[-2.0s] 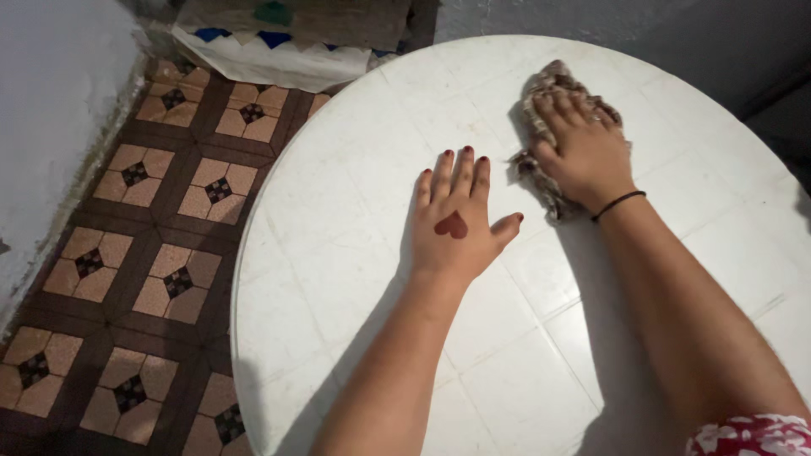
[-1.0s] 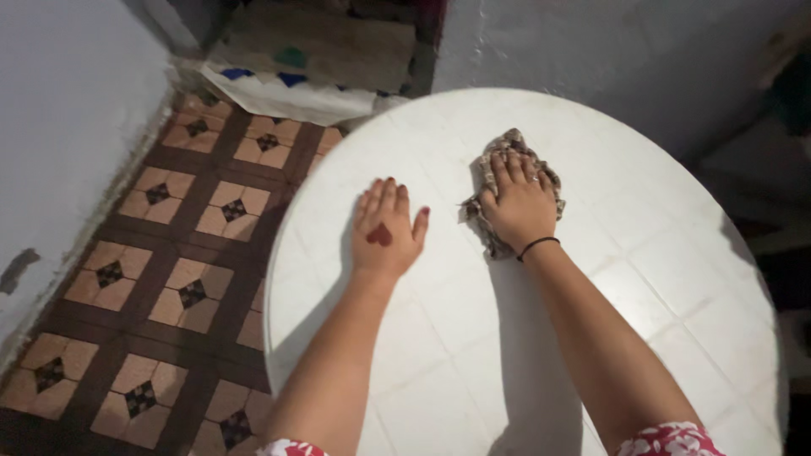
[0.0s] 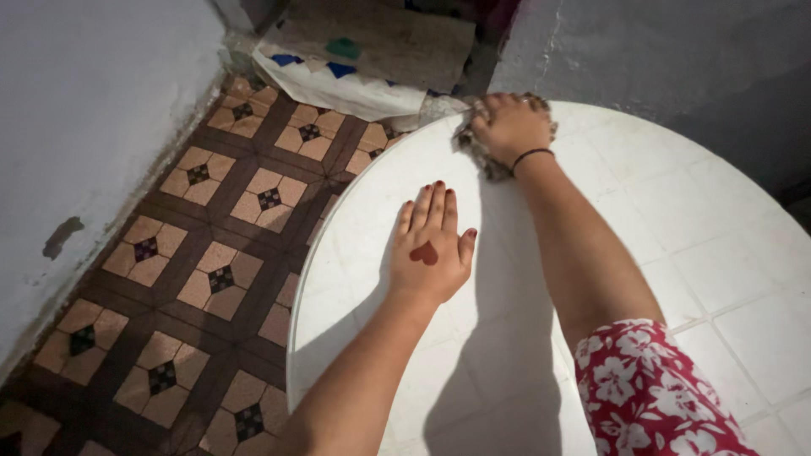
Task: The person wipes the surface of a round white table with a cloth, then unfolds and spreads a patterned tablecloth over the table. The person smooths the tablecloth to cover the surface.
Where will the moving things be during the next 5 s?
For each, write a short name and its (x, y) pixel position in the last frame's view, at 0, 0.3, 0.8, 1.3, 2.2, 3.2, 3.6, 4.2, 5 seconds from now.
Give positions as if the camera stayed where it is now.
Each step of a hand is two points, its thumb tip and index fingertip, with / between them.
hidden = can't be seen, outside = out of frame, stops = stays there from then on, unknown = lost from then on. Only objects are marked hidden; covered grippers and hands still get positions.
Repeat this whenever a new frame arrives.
brown patterned wiping cloth: (504, 132) (551, 122) (622, 129) (573, 122) (449, 138) (434, 149) (384, 176) (392, 196) (414, 340)
left hand: (470, 230)/(448, 190) (470, 226)/(447, 187) (471, 226)/(447, 187) (470, 228)/(444, 187) (463, 224)/(438, 183) (401, 223)/(354, 177) (401, 220)/(352, 175) (403, 224)/(352, 180) (407, 228)/(362, 188)
right hand: (478, 119)/(487, 96) (528, 104)/(538, 85) (599, 105)/(624, 91) (548, 104)/(561, 90) (417, 138)/(417, 119) (402, 144)/(407, 123) (347, 216)/(334, 188) (360, 223)/(353, 185) (367, 362)/(376, 294)

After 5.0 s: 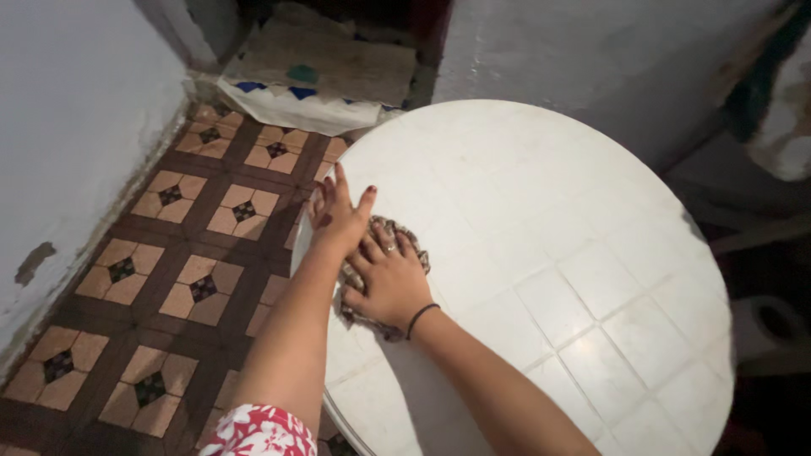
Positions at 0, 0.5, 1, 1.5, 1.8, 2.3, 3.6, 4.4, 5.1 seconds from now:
brown patterned wiping cloth: (384, 272) (423, 255) (354, 295) (362, 318) (363, 338) (364, 364) (400, 423) (441, 451) outside
left hand: (374, 191)/(336, 163) (362, 191)/(335, 170) (375, 205)/(346, 177) (381, 219)/(348, 186) (379, 226)/(345, 196) (373, 267)/(347, 233) (370, 336)/(354, 301) (388, 346)/(372, 312) (430, 377)/(414, 322)
right hand: (348, 290)/(352, 239) (382, 264)/(403, 219) (294, 309)/(318, 254) (309, 336)/(326, 281) (330, 376)/(330, 310) (329, 406)/(327, 338) outside/(367, 400) outside/(410, 431) outside/(492, 451)

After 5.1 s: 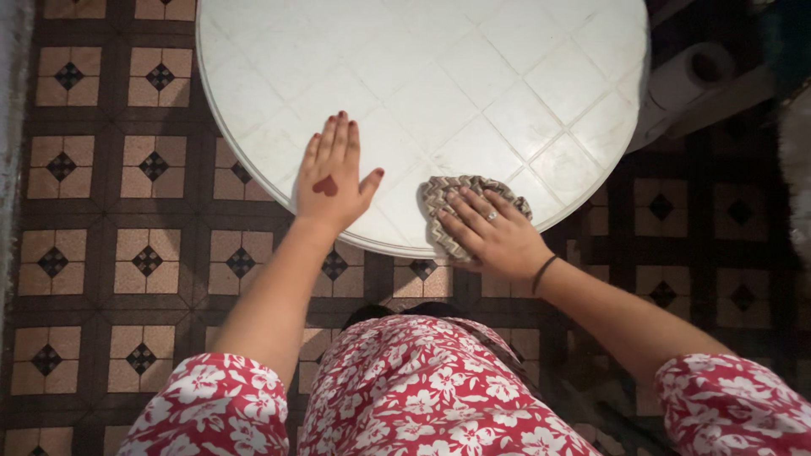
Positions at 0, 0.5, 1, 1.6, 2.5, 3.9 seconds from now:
brown patterned wiping cloth: (471, 215) (510, 197) (554, 174) (589, 162) (605, 138) (645, 49)
left hand: (379, 167)/(351, 120) (387, 171)/(358, 121) (452, 186)/(435, 131) (478, 181)/(464, 127) (493, 171)/(479, 113) (503, 118)/(500, 57)
right hand: (451, 256)/(443, 209) (500, 240)/(483, 192) (523, 213)/(525, 158) (556, 149)/(625, 133) (593, 115)/(651, 113) (633, 26)/(650, 37)

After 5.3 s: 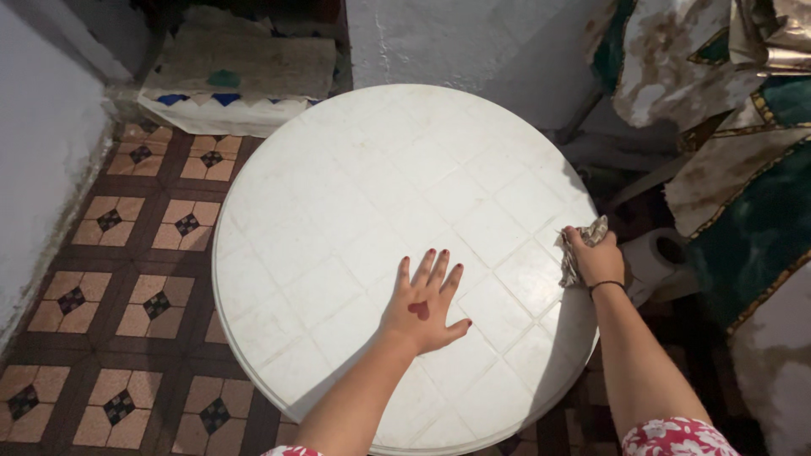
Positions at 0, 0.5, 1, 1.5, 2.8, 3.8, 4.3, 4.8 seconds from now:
brown patterned wiping cloth: (582, 244) (582, 312) (585, 273) (579, 219) (590, 272) (568, 187) (569, 190) (574, 199)
left hand: (466, 323)/(455, 264) (477, 318)/(465, 262) (481, 291)/(472, 253) (479, 286)/(465, 231) (493, 264)/(478, 224) (495, 255)/(479, 209) (490, 246)/(472, 201) (488, 231)/(454, 188)
right hand: (568, 230)/(601, 238) (565, 294)/(610, 304) (569, 255)/(613, 257) (567, 200)/(597, 207) (578, 253)/(616, 259) (555, 168)/(583, 162) (557, 172)/(586, 181) (554, 183)/(584, 179)

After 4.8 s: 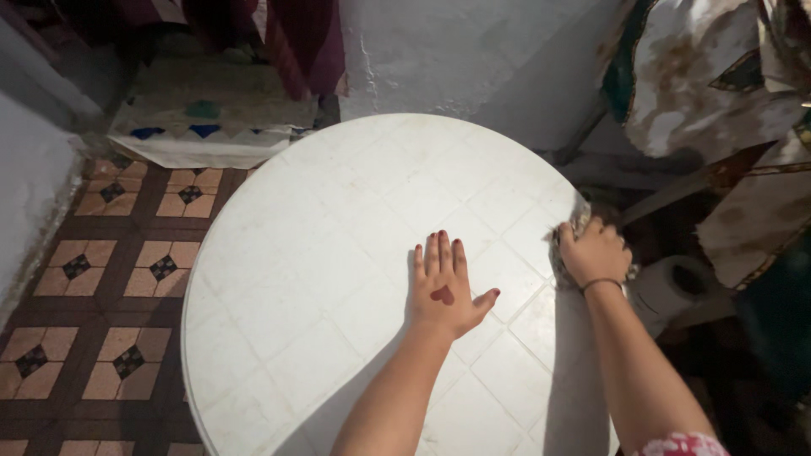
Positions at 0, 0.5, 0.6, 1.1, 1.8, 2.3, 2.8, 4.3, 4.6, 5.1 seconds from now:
brown patterned wiping cloth: (587, 243) (530, 232) (547, 236) (540, 205) (556, 207) (492, 222) (558, 202) (480, 201) (519, 199) (475, 172)
left hand: (494, 291)/(452, 240) (493, 288)/(450, 237) (492, 288)/(449, 238) (494, 292)/(454, 241) (467, 278)/(450, 238) (462, 275)/(413, 228) (447, 264)/(410, 222) (425, 263)/(388, 220) (425, 263)/(387, 219) (416, 264)/(392, 219)
right hand: (563, 226)/(595, 220) (499, 235)/(517, 199) (516, 236)/(535, 202) (505, 203)/(526, 172) (526, 200)/(551, 175) (464, 230)/(476, 191) (529, 196)/(554, 169) (456, 210)/(464, 172) (492, 199)/(507, 164) (451, 178)/(459, 141)

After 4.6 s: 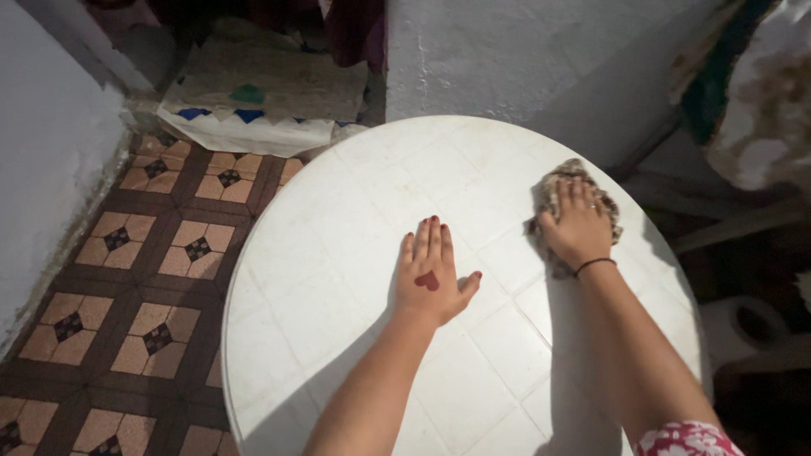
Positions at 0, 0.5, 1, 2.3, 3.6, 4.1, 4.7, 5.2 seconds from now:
brown patterned wiping cloth: (574, 215) (530, 184) (578, 193) (502, 164) (558, 159) (515, 140) (466, 139) (461, 183)
left hand: (475, 275)/(440, 225) (466, 274)/(445, 226) (461, 274)/(440, 225) (467, 275)/(445, 224) (452, 268)/(435, 217) (450, 266)/(433, 215) (448, 264)/(422, 211) (443, 255)/(420, 204)
right hand: (546, 213)/(565, 178) (504, 188)/(516, 150) (551, 188)/(572, 158) (474, 167)/(489, 131) (533, 143)/(552, 142) (487, 128)/(504, 116) (440, 132)/(450, 108) (461, 181)/(463, 155)

